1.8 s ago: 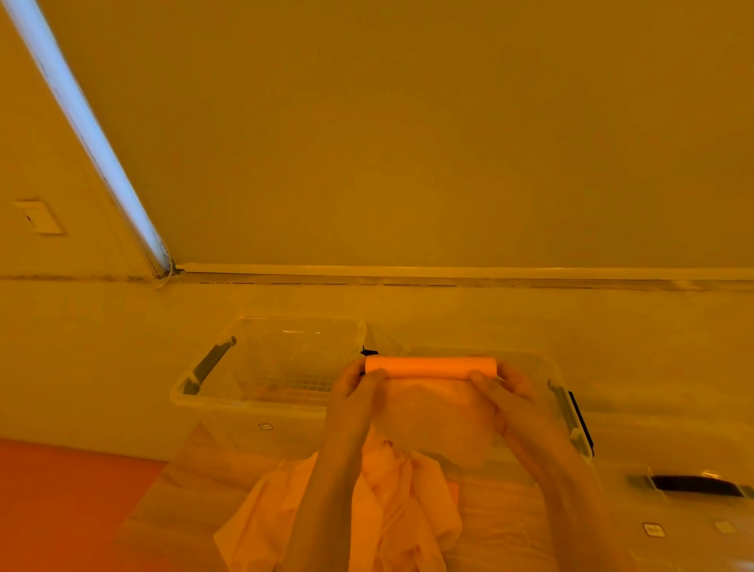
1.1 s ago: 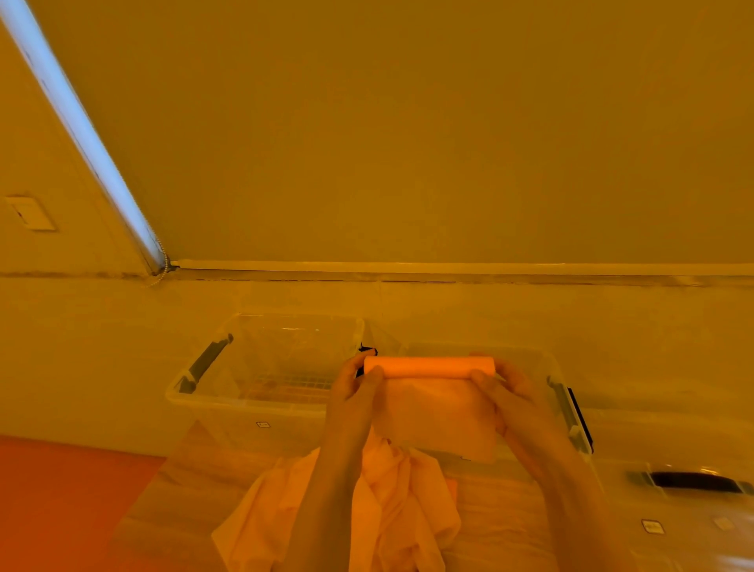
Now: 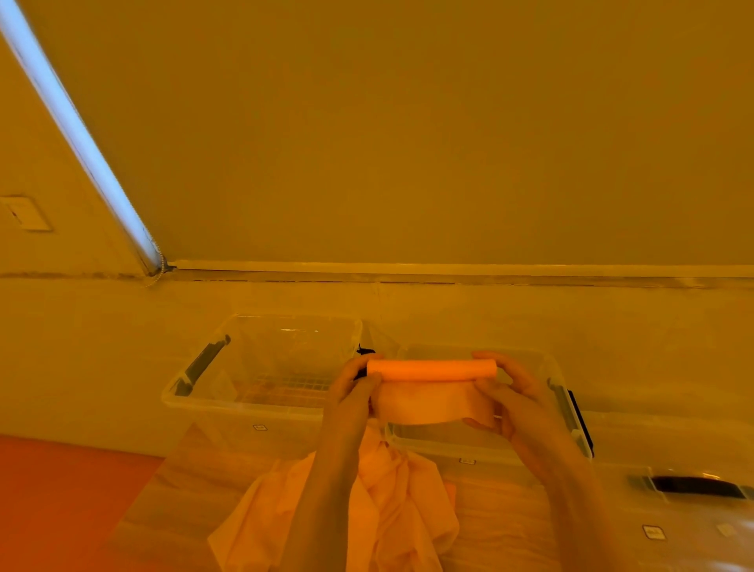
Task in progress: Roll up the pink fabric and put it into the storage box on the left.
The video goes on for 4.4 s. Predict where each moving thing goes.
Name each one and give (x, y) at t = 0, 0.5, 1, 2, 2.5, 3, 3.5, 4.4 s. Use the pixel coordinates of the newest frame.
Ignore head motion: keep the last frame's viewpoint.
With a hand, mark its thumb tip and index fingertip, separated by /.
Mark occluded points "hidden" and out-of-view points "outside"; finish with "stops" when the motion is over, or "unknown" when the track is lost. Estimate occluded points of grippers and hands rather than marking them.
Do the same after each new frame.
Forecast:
pink fabric strip: (431, 375) (430, 375) (429, 384) (358, 334) (281, 327) (276, 361) (276, 387) (282, 398)
left hand: (375, 368)/(383, 354) (372, 368)/(379, 350) (379, 372)/(385, 364) (328, 358)/(323, 353) (268, 347)/(268, 336) (261, 376)/(267, 364) (265, 407)/(269, 396) (273, 409)/(281, 396)
right hand: (475, 377)/(471, 357) (472, 383)/(466, 361) (472, 374)/(463, 367) (387, 322)/(392, 307) (296, 322)/(307, 302) (291, 363)/(290, 350) (288, 384)/(285, 377) (285, 388)/(296, 380)

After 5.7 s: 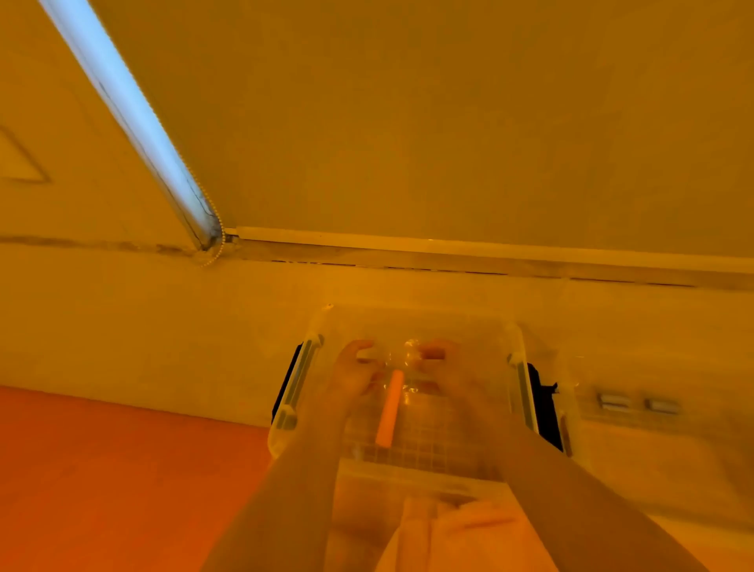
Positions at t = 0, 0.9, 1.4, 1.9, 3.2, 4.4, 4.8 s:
pink fabric strip: (442, 539) (442, 539) (442, 539) (442, 539) (484, 571) (697, 421) (570, 482)
left hand: (380, 363)/(374, 341) (469, 532)/(462, 510) outside/(455, 556) (426, 554)/(428, 538) outside/(479, 543) outside (529, 365)/(544, 340)
right hand: (415, 366)/(419, 352) (570, 507)/(560, 486) (541, 571)/(533, 552) (501, 568)/(495, 547) (532, 571)/(528, 548) outside (676, 369)/(652, 345)

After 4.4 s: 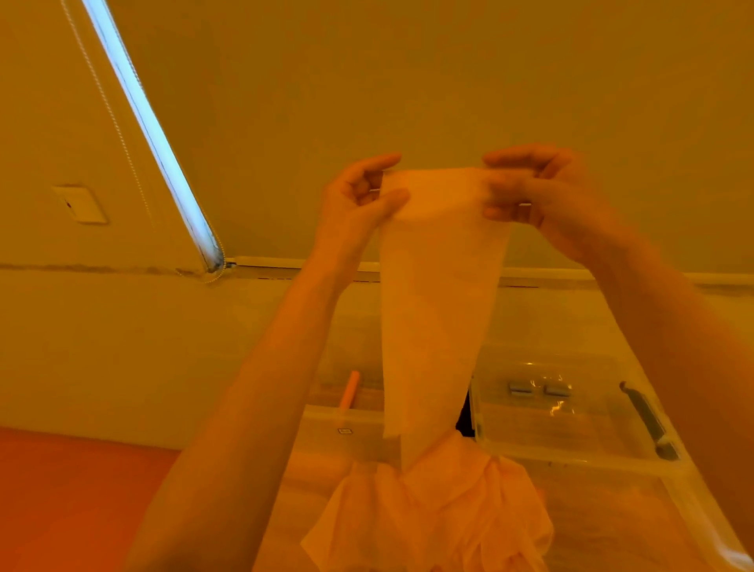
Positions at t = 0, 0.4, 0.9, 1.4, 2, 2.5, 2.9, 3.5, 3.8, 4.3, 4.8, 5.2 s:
pink fabric strip: (436, 301) (424, 378) (417, 397) (427, 419) (426, 451) (423, 470) (422, 472) (422, 482) (423, 484) (428, 487) (437, 476) (450, 422)
left hand: (403, 199)/(394, 161) (390, 302)/(392, 285) (373, 353)/(375, 343) (371, 373)/(369, 357) (399, 470)/(402, 459) (386, 510)/(389, 491) (391, 511)/(393, 498) (408, 551)/(414, 532) (405, 556)/(412, 539) (407, 560)/(413, 545) (405, 485)/(409, 469) (418, 418)/(422, 397)
right hand: (490, 182)/(487, 162) (457, 298)/(449, 288) (427, 341)/(421, 333) (449, 357)/(445, 349) (455, 448)/(452, 439) (454, 510)/(451, 496) (459, 518)/(451, 497) (459, 541)/(457, 520) (461, 552)/(457, 543) (467, 570)/(462, 551) (476, 479)/(468, 458) (488, 408)/(484, 390)

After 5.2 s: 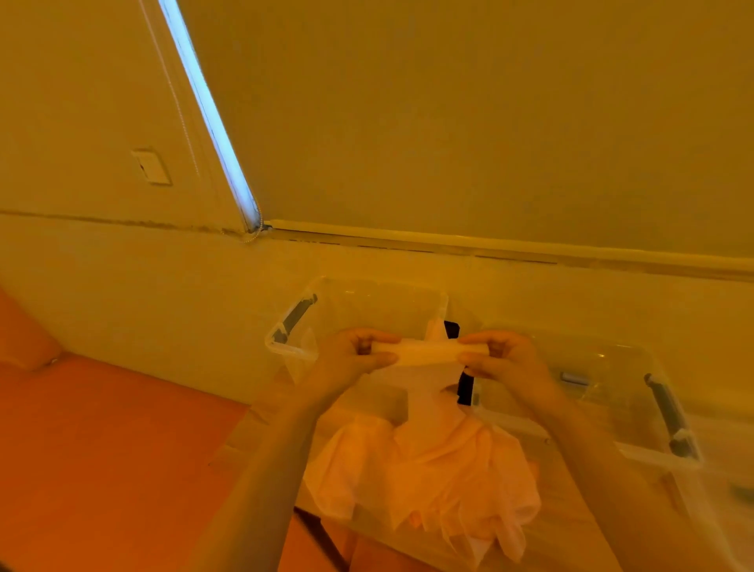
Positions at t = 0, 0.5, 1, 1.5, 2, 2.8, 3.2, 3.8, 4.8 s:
pink fabric strip: (426, 368) (431, 355) (434, 352) (433, 358) (433, 376) (431, 377) (430, 375) (429, 376) (426, 382)
left hand: (393, 358)/(398, 339) (396, 316)/(400, 319) (393, 328)/(398, 328) (392, 334)/(396, 333) (393, 355)/(395, 353) (392, 355)/(395, 353) (387, 345)/(387, 362) (388, 353)/(396, 352) (381, 367)/(391, 361)
right hand: (462, 357)/(459, 340) (476, 324)/(473, 322) (478, 327)/(471, 324) (473, 335)/(471, 333) (474, 356)/(467, 353) (470, 356)/(465, 354) (471, 355)/(463, 351) (473, 358)/(465, 349) (464, 366)/(455, 360)

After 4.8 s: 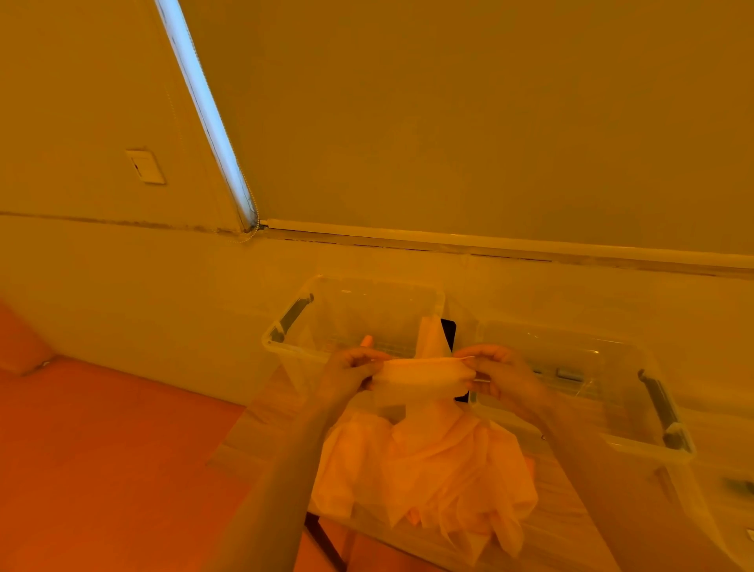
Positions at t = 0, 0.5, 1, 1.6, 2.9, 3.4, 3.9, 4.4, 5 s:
pink fabric strip: (424, 379) (424, 382) (424, 377) (424, 381) (426, 376) (427, 374) (429, 365) (444, 335) (434, 360)
left hand: (379, 365)/(389, 358) (384, 368)/(391, 355) (383, 363)/(390, 358) (380, 369)/(390, 364) (385, 363)/(390, 362) (393, 359)/(402, 353) (391, 349)/(394, 349) (401, 305)/(411, 299) (391, 334)/(398, 326)
right hand: (462, 362)/(453, 356) (462, 367)/(457, 353) (465, 359)/(457, 353) (459, 366)/(453, 352) (459, 361)/(453, 356) (460, 358)/(455, 353) (462, 351)/(458, 348) (478, 301)/(468, 299) (475, 341)/(466, 334)

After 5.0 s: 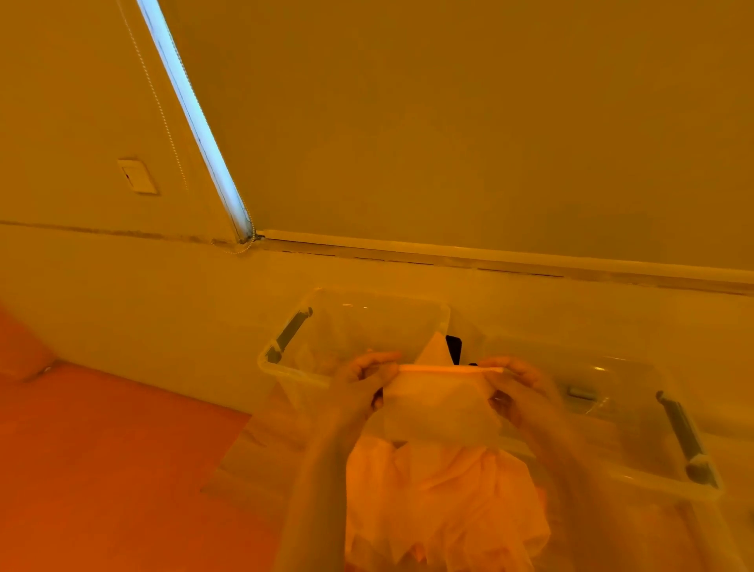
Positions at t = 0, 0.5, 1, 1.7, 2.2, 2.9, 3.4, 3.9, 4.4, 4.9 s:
pink fabric strip: (439, 396) (423, 382) (421, 379) (419, 377) (414, 376) (413, 380) (423, 378) (430, 385) (427, 382) (421, 384)
left hand: (392, 365)/(400, 356) (383, 349)/(389, 346) (385, 349)/(387, 351) (381, 351)/(386, 347) (373, 351)/(381, 345) (373, 353)/(376, 352) (381, 347)/(390, 343) (396, 359)/(398, 357) (387, 355)/(395, 349) (391, 362)/(394, 358)
right hand: (484, 375)/(474, 369) (460, 359)/(454, 349) (459, 356)/(452, 358) (455, 359)/(454, 346) (455, 353)/(447, 348) (449, 360)/(440, 354) (459, 358)/(451, 351) (468, 367)/(462, 360) (466, 369)/(455, 358) (452, 368)/(448, 361)

